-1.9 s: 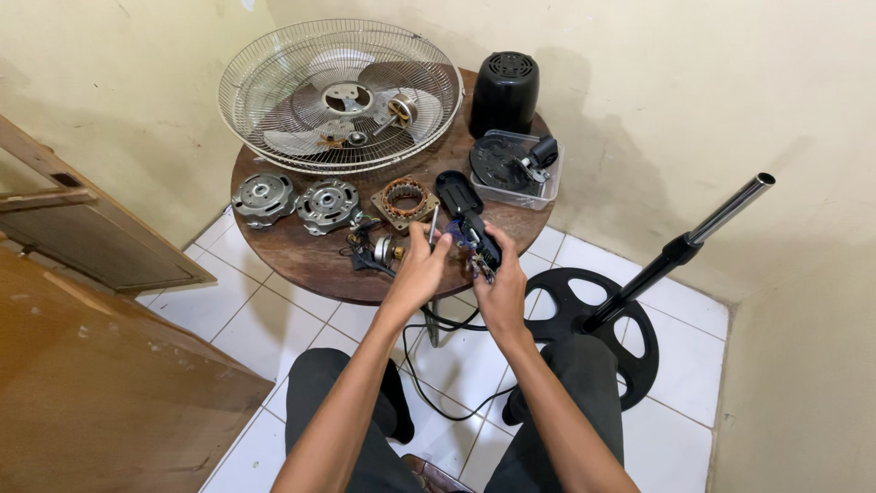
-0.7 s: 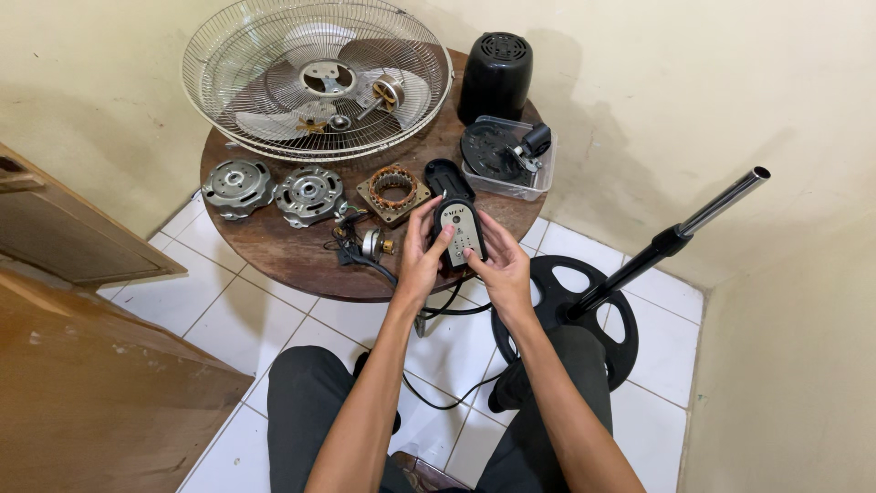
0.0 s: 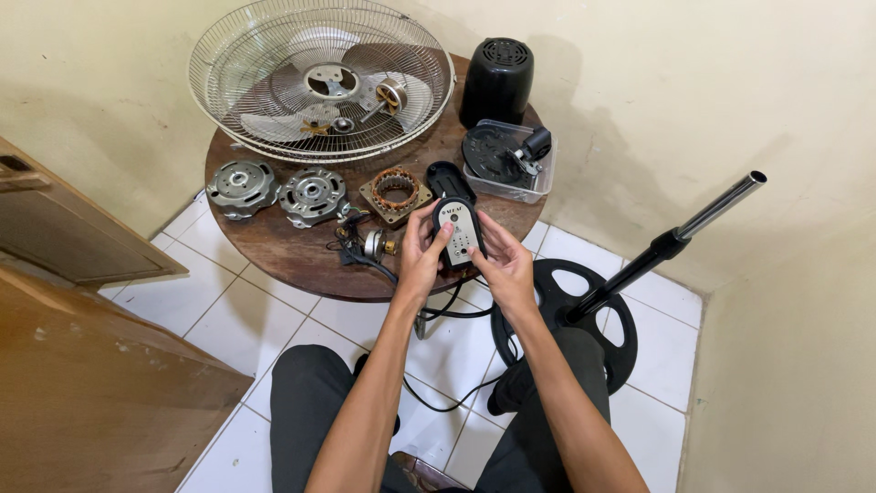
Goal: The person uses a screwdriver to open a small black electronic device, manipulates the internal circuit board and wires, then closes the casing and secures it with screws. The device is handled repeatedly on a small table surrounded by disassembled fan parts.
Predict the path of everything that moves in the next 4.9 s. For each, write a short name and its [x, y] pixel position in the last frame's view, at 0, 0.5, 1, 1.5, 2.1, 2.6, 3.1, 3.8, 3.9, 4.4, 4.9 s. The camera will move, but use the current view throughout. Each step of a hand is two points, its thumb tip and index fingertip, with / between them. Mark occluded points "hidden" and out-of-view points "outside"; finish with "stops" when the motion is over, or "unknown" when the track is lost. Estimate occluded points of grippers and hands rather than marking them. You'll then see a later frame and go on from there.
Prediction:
black fan control unit with circuit board and cord: [457, 233] [459, 234] [458, 232] [470, 232] [485, 229] [483, 231] [501, 227] [512, 223] [513, 220] [521, 213] [522, 212]
black oval casing cover: [449, 182] [449, 182] [449, 182] [449, 182] [449, 182] [449, 182] [449, 182] [450, 191] [451, 192] [449, 215] [457, 228]
black-handled screwdriver: hidden hidden hidden [444, 216] [439, 217] [455, 221] [414, 210] [467, 201] [466, 196] [430, 203] [435, 229]
left hand: [450, 223]/[440, 205] [452, 226]/[436, 204] [452, 225]/[434, 203] [452, 216]/[449, 206] [465, 221]/[447, 192] [477, 230]/[465, 194] [430, 216]/[420, 186] [473, 219]/[461, 203] [476, 213]/[460, 198] [450, 199]/[425, 185] [458, 257]/[431, 219]
right hand: [468, 250]/[479, 212] [455, 253]/[474, 210] [465, 251]/[475, 211] [466, 254]/[480, 213] [506, 230]/[487, 215] [504, 231]/[485, 225] [499, 235]/[497, 226] [522, 218]/[502, 220] [516, 223]/[504, 221] [511, 234]/[502, 218] [501, 238]/[503, 219]

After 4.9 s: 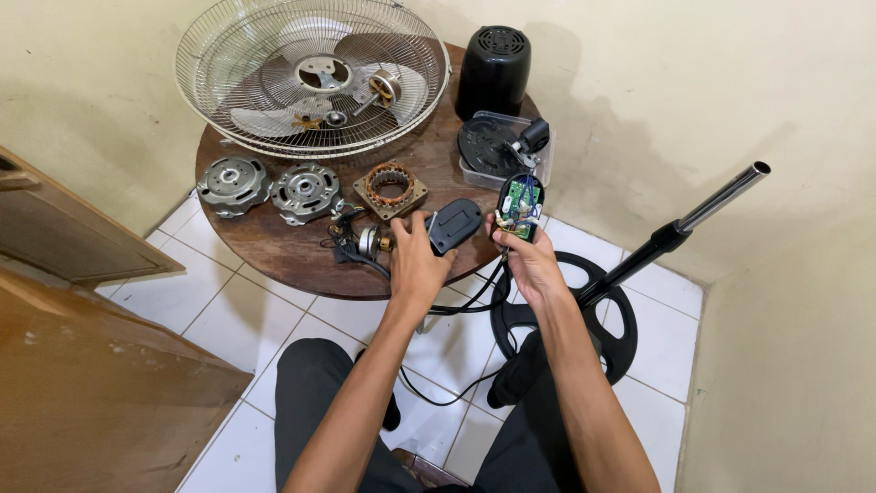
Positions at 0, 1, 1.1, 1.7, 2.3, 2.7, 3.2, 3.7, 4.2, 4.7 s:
black-handled screwdriver: [430, 226] [466, 222] [469, 225] [482, 230] [480, 233] [471, 232] [466, 229] [459, 234] [460, 220] [459, 227]
left hand: [453, 254]/[425, 216] [494, 227]/[487, 210] [488, 233]/[488, 214] [499, 236]/[493, 222] [493, 239]/[495, 221] [494, 241]/[488, 227] [500, 238]/[489, 237] [498, 240]/[487, 231] [489, 230]/[484, 214] [492, 237]/[490, 223]
right hand: [497, 234]/[499, 214] [507, 220]/[495, 216] [512, 213]/[502, 211] [524, 206]/[512, 209] [522, 209]/[503, 209] [528, 208]/[504, 207] [530, 215]/[511, 206] [508, 229]/[502, 215] stops

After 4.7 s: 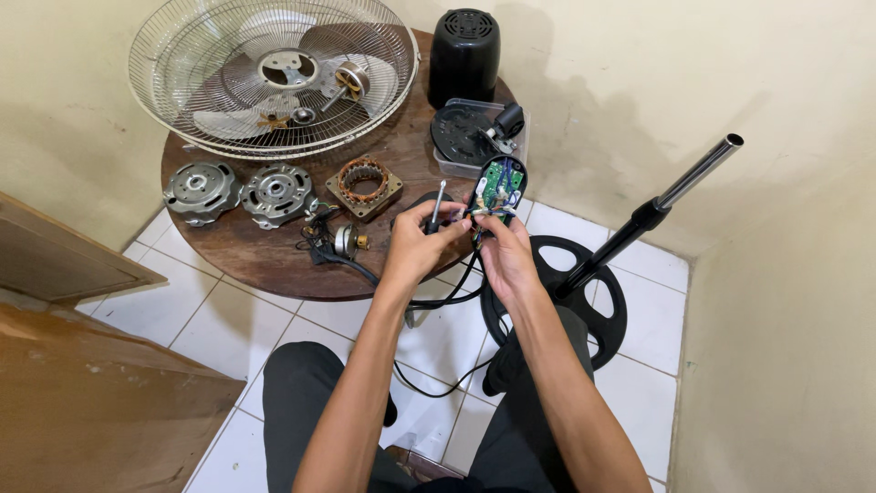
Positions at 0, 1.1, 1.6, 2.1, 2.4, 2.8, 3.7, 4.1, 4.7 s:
black oval casing cover: [418, 207] [418, 207] [418, 207] [418, 207] [418, 207] [418, 207] [418, 207] [439, 211] [468, 190]
black-handled screwdriver: [434, 215] [445, 208] [447, 204] [453, 204] [458, 207] [452, 206] [442, 210] [416, 203] [436, 216]
left hand: [468, 224]/[466, 210] [465, 204]/[457, 202] [475, 204]/[466, 208] [470, 198]/[456, 193] [476, 202]/[465, 194] [473, 204]/[468, 196] [477, 217]/[468, 201] [442, 205]/[441, 182] [470, 212]/[448, 185]
right hand: [481, 216]/[477, 198] [488, 210]/[489, 191] [492, 209]/[489, 193] [489, 209]/[493, 195] [489, 214]/[494, 196] [492, 215]/[495, 192] [513, 205]/[486, 196] [498, 204]/[490, 194] [534, 204]/[501, 188]

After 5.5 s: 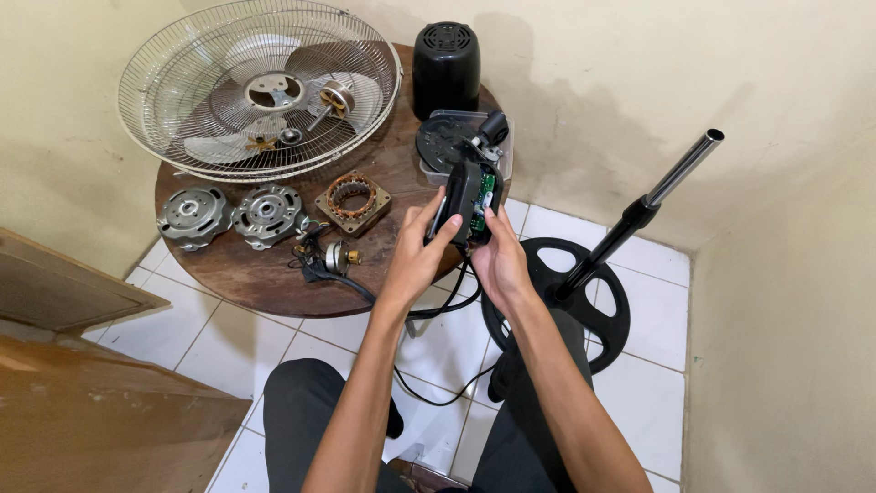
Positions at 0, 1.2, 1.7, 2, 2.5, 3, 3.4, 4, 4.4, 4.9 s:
black fan control unit with circuit board and cord: [485, 200] [483, 200] [486, 200] [487, 200] [479, 204] [468, 211] [465, 213] [457, 206] stops
black oval casing cover: [461, 201] [462, 201] [467, 201] [467, 201] [459, 204] [462, 210] [459, 211] [438, 203] stops
black-handled screwdriver: [434, 223] [434, 227] [440, 227] [440, 227] [430, 231] [415, 235] [412, 251] [411, 260] [407, 254] [404, 252]
left hand: [460, 218]/[442, 189] [463, 221]/[441, 184] [475, 223]/[443, 184] [476, 223]/[440, 187] [471, 230]/[439, 191] [452, 240]/[430, 193] [454, 245]/[446, 217] [421, 225]/[436, 231] [432, 229]/[431, 210] [435, 232]/[431, 210]
right hand: [490, 210]/[475, 185] [478, 217]/[473, 189] [487, 226]/[477, 186] [498, 223]/[477, 182] [486, 228]/[467, 192] [488, 204]/[458, 199] [489, 201]/[448, 192] [469, 216]/[450, 187] [459, 218]/[449, 195] [466, 218]/[455, 194]

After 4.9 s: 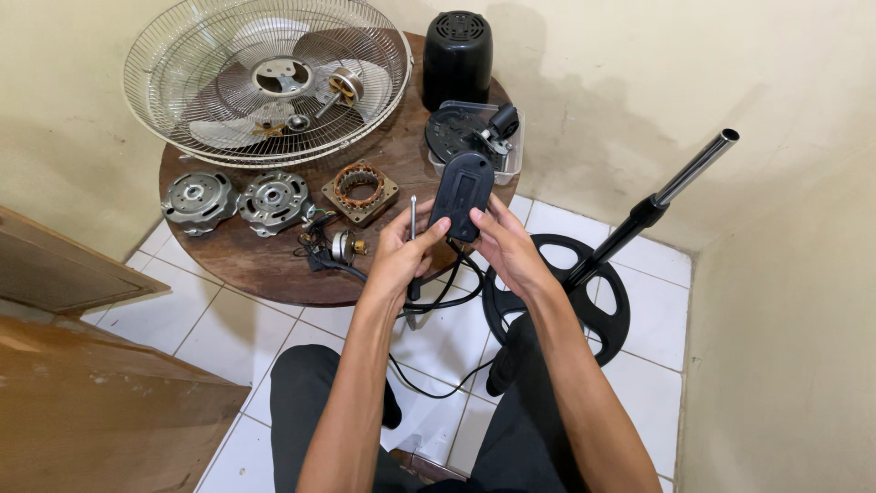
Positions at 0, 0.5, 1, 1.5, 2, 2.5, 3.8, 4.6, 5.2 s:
black-handled screwdriver: [413, 244] [420, 221] [420, 213] [418, 219] [420, 217] [437, 225] [408, 226] stops
left hand: [446, 224]/[442, 202] [459, 232]/[432, 186] [439, 204]/[431, 181] [441, 207]/[431, 185] [439, 205]/[436, 179] [467, 223]/[449, 181] [444, 215]/[427, 188] [443, 214]/[434, 194] [452, 216]/[428, 190]
right hand: [478, 211]/[466, 187] [477, 207]/[466, 179] [463, 217]/[468, 179] [456, 219]/[475, 179] [458, 221]/[474, 183] [470, 199]/[475, 194] [484, 184]/[454, 172] [484, 183]/[456, 168] [493, 186]/[463, 170]

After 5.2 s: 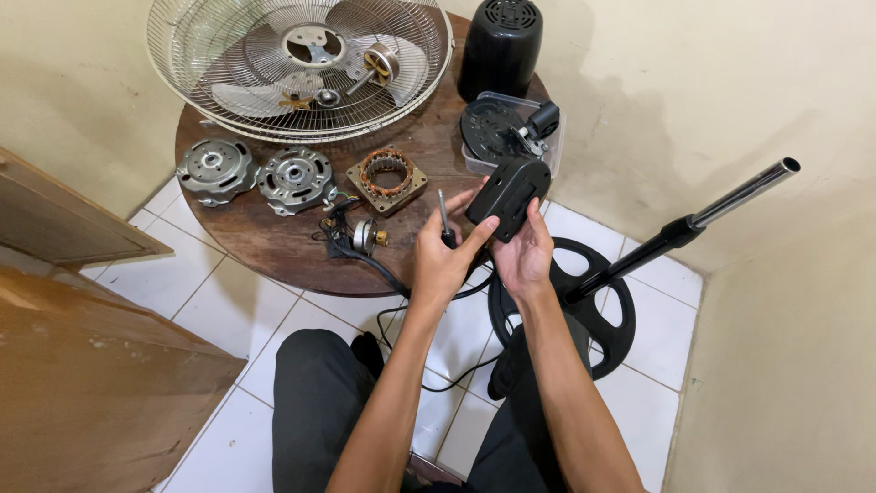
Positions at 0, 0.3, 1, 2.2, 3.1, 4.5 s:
black fan control unit with circuit board and cord: [505, 199] [504, 200] [486, 205] [489, 208] [486, 207] [479, 208]
black oval casing cover: [511, 197] [509, 198] [488, 201] [489, 203] [486, 203] [479, 203]
black-handled screwdriver: [446, 227] [452, 223] [439, 213] [471, 237] [458, 200] [460, 189]
left hand: [493, 225]/[469, 194] [497, 215]/[477, 197] [469, 208]/[454, 193] [475, 249]/[466, 229] [478, 197]/[464, 174] [468, 201]/[475, 172]
right hand: [539, 199]/[506, 176] [536, 204]/[505, 179] [495, 203]/[493, 188] [479, 207]/[495, 182] [480, 198]/[482, 194] [476, 250]/[489, 172]

